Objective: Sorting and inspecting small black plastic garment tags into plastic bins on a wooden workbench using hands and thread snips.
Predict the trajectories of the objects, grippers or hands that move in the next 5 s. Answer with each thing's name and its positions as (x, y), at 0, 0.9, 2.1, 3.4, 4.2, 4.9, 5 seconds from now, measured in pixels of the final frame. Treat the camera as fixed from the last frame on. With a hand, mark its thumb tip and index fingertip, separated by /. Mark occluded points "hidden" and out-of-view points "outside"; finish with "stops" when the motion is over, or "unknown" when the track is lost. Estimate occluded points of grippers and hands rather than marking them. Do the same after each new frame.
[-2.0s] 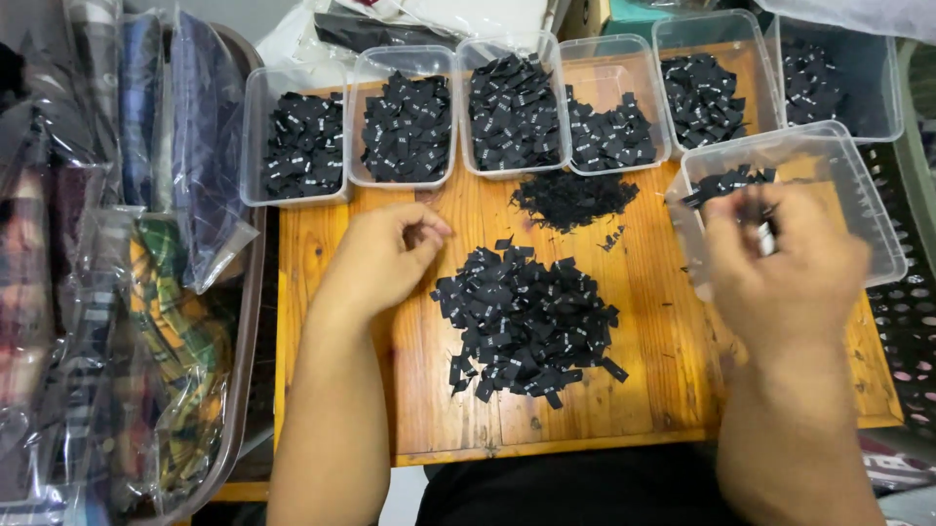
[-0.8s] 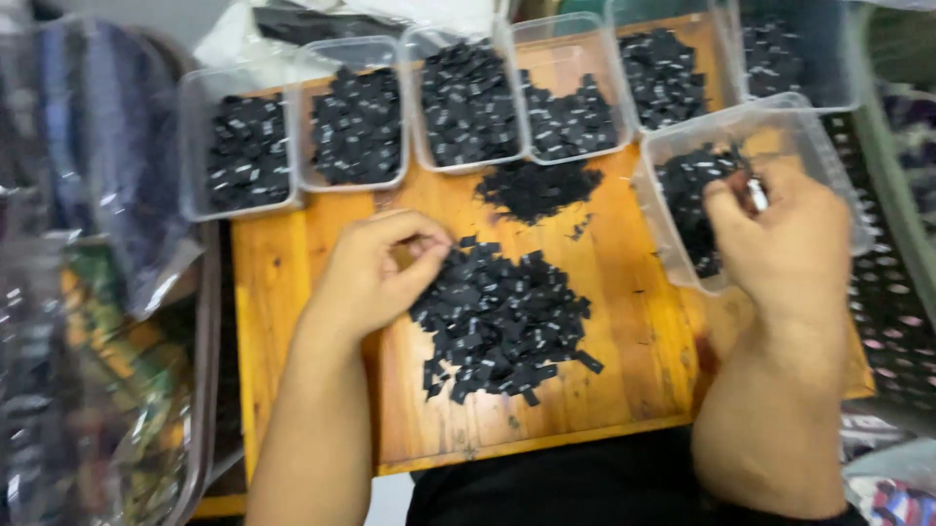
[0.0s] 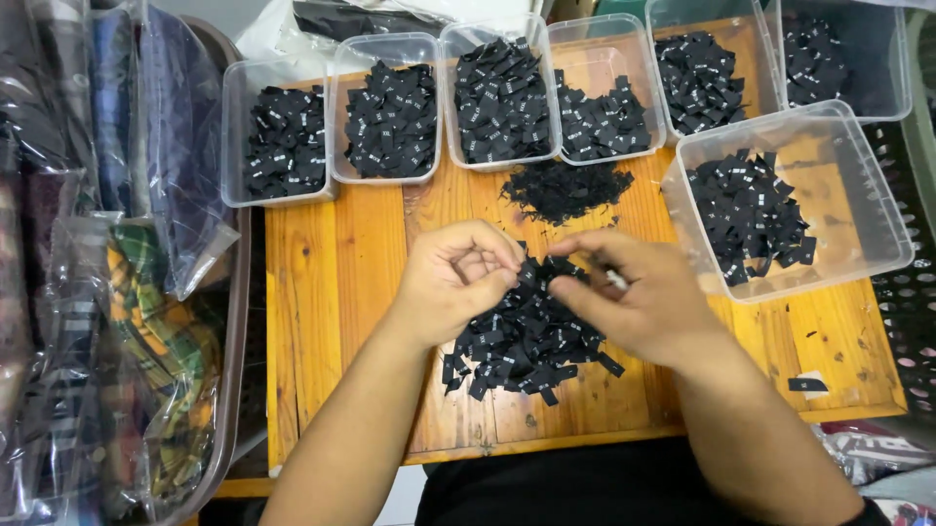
thread snips: (611, 275) (606, 251) (546, 254) (543, 253) (548, 251) (591, 222) (597, 223)
small black garment tag: (526, 272) (550, 263) (524, 244) (527, 245) (533, 245) (524, 227) (527, 233)
left hand: (518, 270)/(515, 260) (534, 261)/(534, 243) (515, 243)/(520, 237) (520, 245)/(523, 240) (528, 249)/(531, 241) (525, 237)/(525, 216) (532, 240)/(532, 213)
right hand: (563, 282)/(557, 256) (555, 282)/(559, 258) (551, 261)/(552, 281) (549, 257)/(551, 284) (553, 256)/(553, 283) (562, 223)/(568, 210) (564, 230)/(561, 215)

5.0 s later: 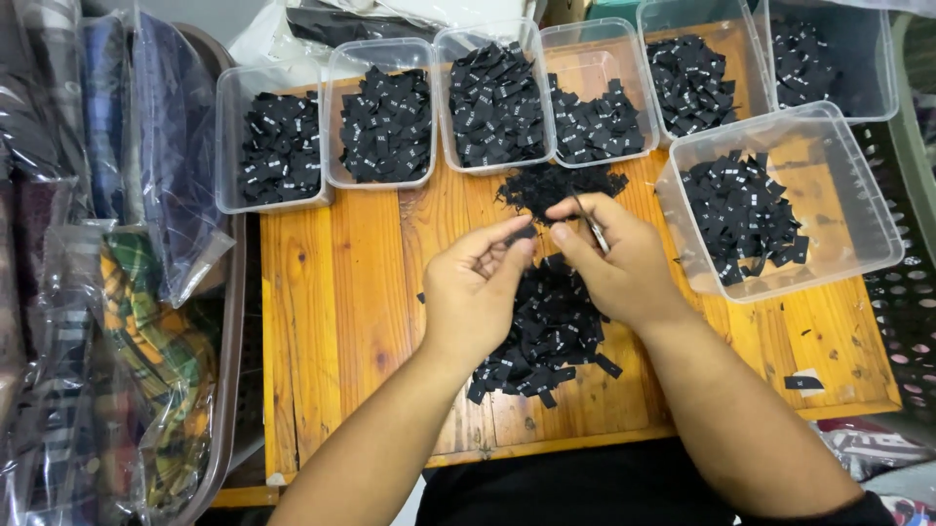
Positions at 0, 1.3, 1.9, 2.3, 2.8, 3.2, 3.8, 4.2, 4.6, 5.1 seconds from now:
thread snips: (591, 224) (595, 240) (569, 237) (543, 249) (544, 252) (544, 253) (540, 246) (536, 245) (537, 245) (574, 225)
small black garment tag: (522, 234) (540, 253) (523, 240) (528, 244) (531, 247) (532, 248) (530, 243) (521, 238) (526, 240) (533, 240)
left hand: (527, 241)/(526, 214) (532, 257)/(522, 207) (513, 242)/(519, 230) (523, 244)/(527, 236) (523, 250)/(528, 241) (524, 248)/(529, 241) (520, 247)/(527, 241) (516, 240)/(521, 234) (517, 245)/(523, 238) (529, 249)/(535, 234)
right hand: (559, 231)/(556, 215) (555, 255)/(553, 246) (572, 247)/(544, 255) (555, 258)/(549, 284) (551, 256)/(553, 285) (551, 256)/(552, 286) (550, 249)/(554, 282) (549, 252)/(553, 283) (547, 248)/(556, 283) (578, 229)/(556, 233)

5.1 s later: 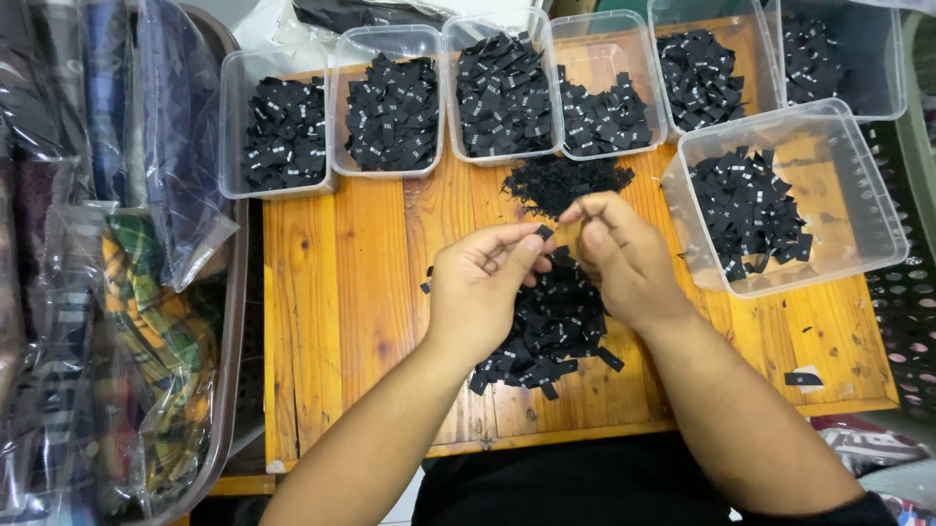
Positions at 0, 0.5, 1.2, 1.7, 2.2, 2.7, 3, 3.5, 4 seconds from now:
thread snips: (584, 218) (605, 225) (830, 165) (633, 241) (586, 238) (601, 255) (605, 243) (603, 241) (569, 240)
left hand: (538, 241)/(544, 226) (519, 243)/(552, 228) (413, 268)/(424, 262) (440, 258)/(447, 239) (526, 248)/(535, 239) (533, 249)/(532, 223) (543, 250)/(536, 227) (543, 251)/(541, 231) (530, 240)/(533, 229)
right hand: (588, 221)/(565, 226) (566, 232)/(568, 230) (768, 155)/(792, 158) (579, 232)/(584, 215) (553, 250)/(550, 239) (555, 254)/(551, 224) (561, 255)/(559, 243) (561, 248)/(558, 243) (584, 235)/(556, 257)

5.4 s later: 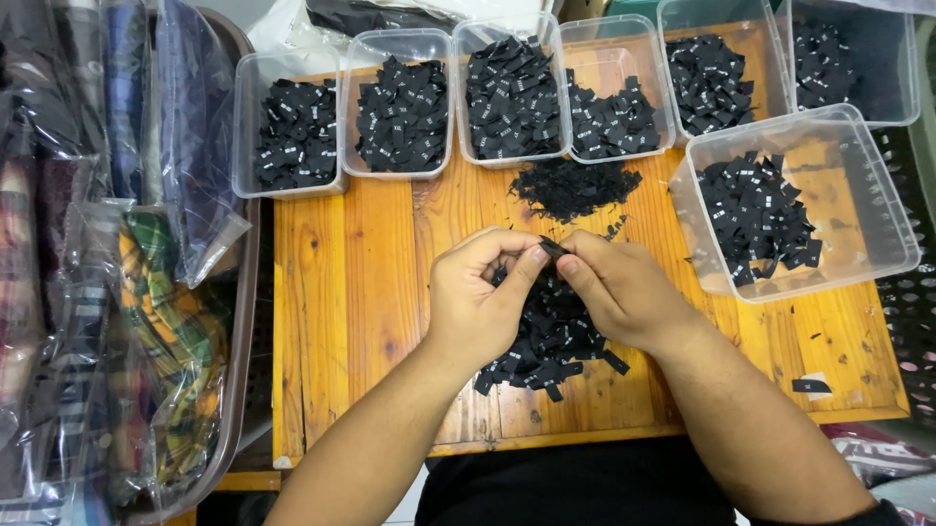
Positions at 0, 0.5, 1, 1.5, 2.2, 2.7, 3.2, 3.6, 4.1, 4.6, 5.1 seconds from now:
thread snips: (554, 248) (553, 233) (574, 221) (595, 209) (605, 233) (612, 236) (611, 234) (582, 231) (557, 242) stops
small black garment tag: (543, 244) (543, 226) (553, 213) (548, 225) (532, 231) (550, 239) (560, 241) (542, 230) stops
left hand: (540, 244)/(547, 250) (539, 233)/(547, 232) (545, 217)/(550, 211) (529, 226)/(547, 210) (530, 233)/(522, 217) (548, 244)/(547, 227) (557, 247)/(556, 227) (539, 236)/(541, 226) stops
right hand: (568, 254)/(556, 274) (568, 241)/(565, 266) (580, 209)/(571, 247) (601, 219)/(570, 218) (569, 237)/(566, 226) (570, 244)/(567, 232) (571, 242)/(568, 233) (594, 232)/(566, 263) (563, 242)/(558, 269) (566, 245)/(571, 279) (564, 242)/(569, 278)

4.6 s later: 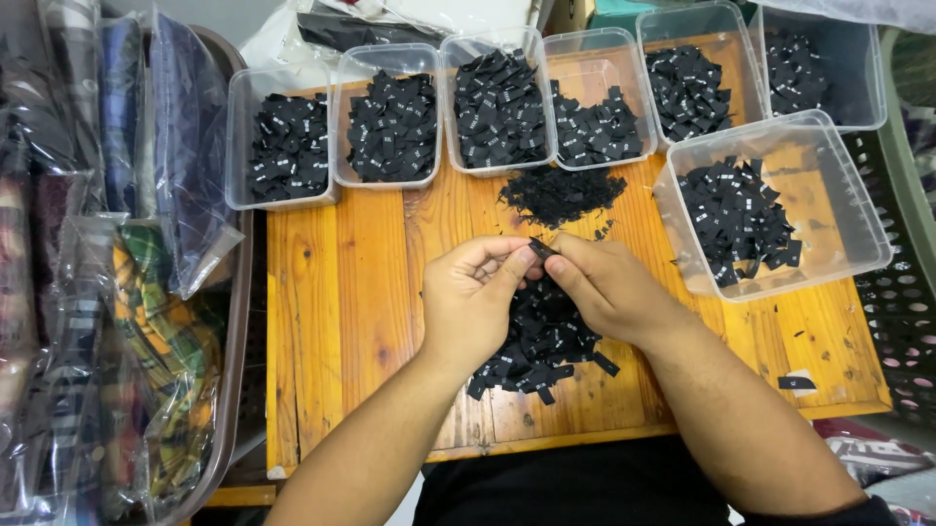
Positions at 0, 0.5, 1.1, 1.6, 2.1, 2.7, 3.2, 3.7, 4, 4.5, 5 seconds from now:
thread snips: (543, 250) (540, 246) (569, 221) (601, 237) (742, 215) (773, 208) (765, 213) (620, 244) (570, 249) (604, 220) hidden
small black garment tag: (532, 244) (530, 240) (532, 235) (546, 246) (670, 202) hidden hidden hidden hidden hidden hidden
small black garment tag: hidden hidden hidden hidden hidden hidden hidden hidden (510, 255) (553, 230) (543, 211)
left hand: (528, 249)/(530, 239) (528, 246)/(530, 238) (530, 240)/(533, 225) (539, 257)/(550, 229) (498, 238)/(486, 207) (439, 263)/(454, 247) (452, 245)/(468, 225) (472, 253)/(480, 255) (493, 266)/(501, 257) (561, 246)/(564, 216) (537, 213)/(536, 202)
right hand: (553, 251)/(559, 284) (551, 248)/(557, 283) (583, 218)/(554, 239) (565, 243)/(563, 236) (696, 204)/(698, 207) (738, 210)/(742, 225) (745, 197)/(748, 194) (594, 246)/(590, 198) (539, 265)/(525, 237) (568, 235)/(569, 222) (599, 213)/(567, 226)

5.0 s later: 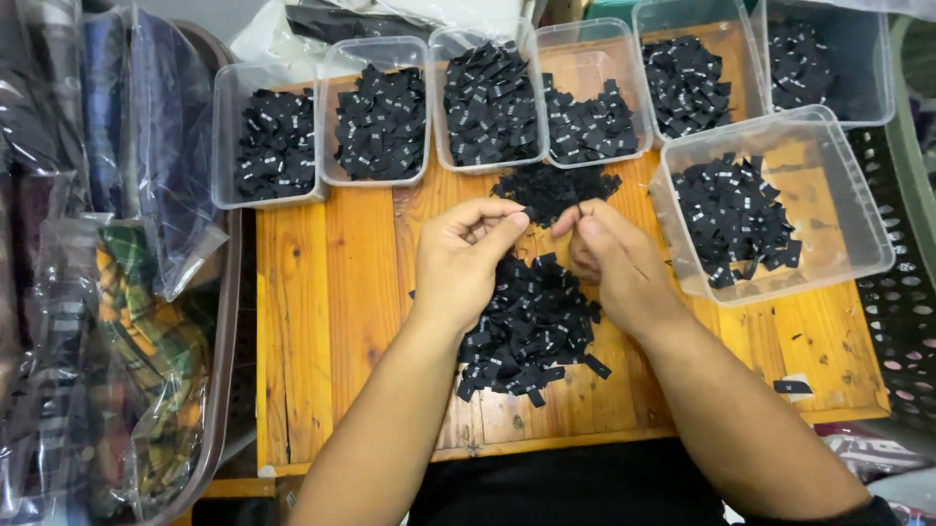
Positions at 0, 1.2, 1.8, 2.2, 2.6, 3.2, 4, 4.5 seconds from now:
thread snips: hidden (544, 224) (566, 225) (581, 226) (596, 226) (596, 232) (596, 234) (547, 235)
small black garment tag: (529, 213) (535, 218) (534, 218) (535, 221) (541, 236) (543, 232) (545, 225) (536, 227)
left hand: (523, 215)/(522, 204) (530, 222)/(532, 214) (531, 217)/(530, 211) (531, 229)/(532, 210) (538, 247)/(540, 197) (530, 238)/(516, 178) (536, 231)/(538, 218) (529, 228)/(534, 222)
right hand: (587, 216)/(555, 229) (555, 228)/(548, 263) (553, 221)/(555, 264) (586, 203)/(558, 222) (558, 232)/(557, 222) (554, 241)/(555, 230) (559, 230)/(558, 229) (560, 237)/(559, 276)

